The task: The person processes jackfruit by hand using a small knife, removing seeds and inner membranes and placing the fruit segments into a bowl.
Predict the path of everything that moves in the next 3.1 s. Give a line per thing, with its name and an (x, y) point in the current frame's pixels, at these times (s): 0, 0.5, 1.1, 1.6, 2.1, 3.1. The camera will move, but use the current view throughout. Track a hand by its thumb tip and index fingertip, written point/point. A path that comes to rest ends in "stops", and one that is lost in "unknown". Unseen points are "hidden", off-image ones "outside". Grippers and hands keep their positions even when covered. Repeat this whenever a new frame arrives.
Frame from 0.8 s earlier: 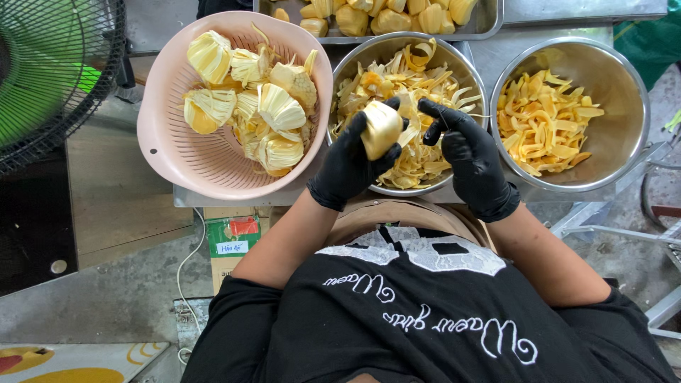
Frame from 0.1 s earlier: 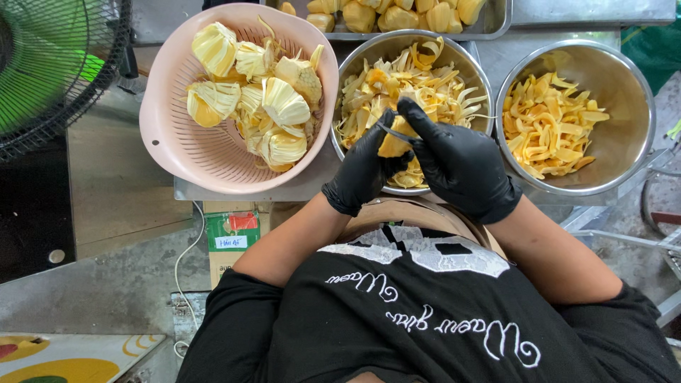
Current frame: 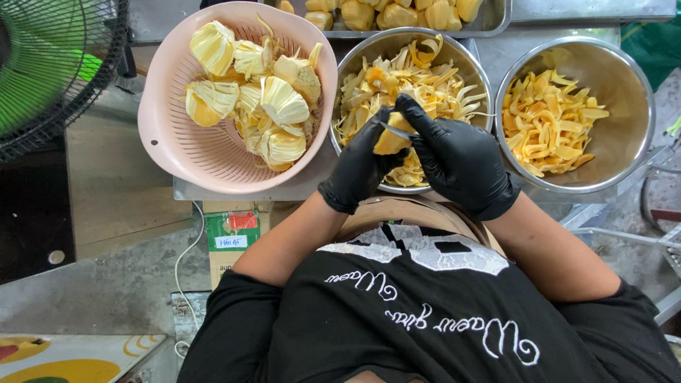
yellow jackfruit pod: (393, 135) (396, 141) (397, 144) (396, 121) (394, 117) (391, 150)
small red-handled knife: (404, 133) (418, 122) (430, 115) (456, 127) (449, 139) (528, 112)
thin jackfruit strip: hidden hidden hidden hidden (412, 135) (490, 88)
left hand: (377, 113)/(401, 112) (379, 121)/(398, 113) (392, 139)/(397, 116) (405, 148)/(391, 91) (407, 141)/(381, 96) (373, 141)/(404, 142)
right hand: (413, 141)/(405, 100) (433, 129)/(424, 87) (436, 118)/(421, 107) (425, 138)/(426, 116) (426, 143)/(427, 137) (511, 88)/(514, 91)

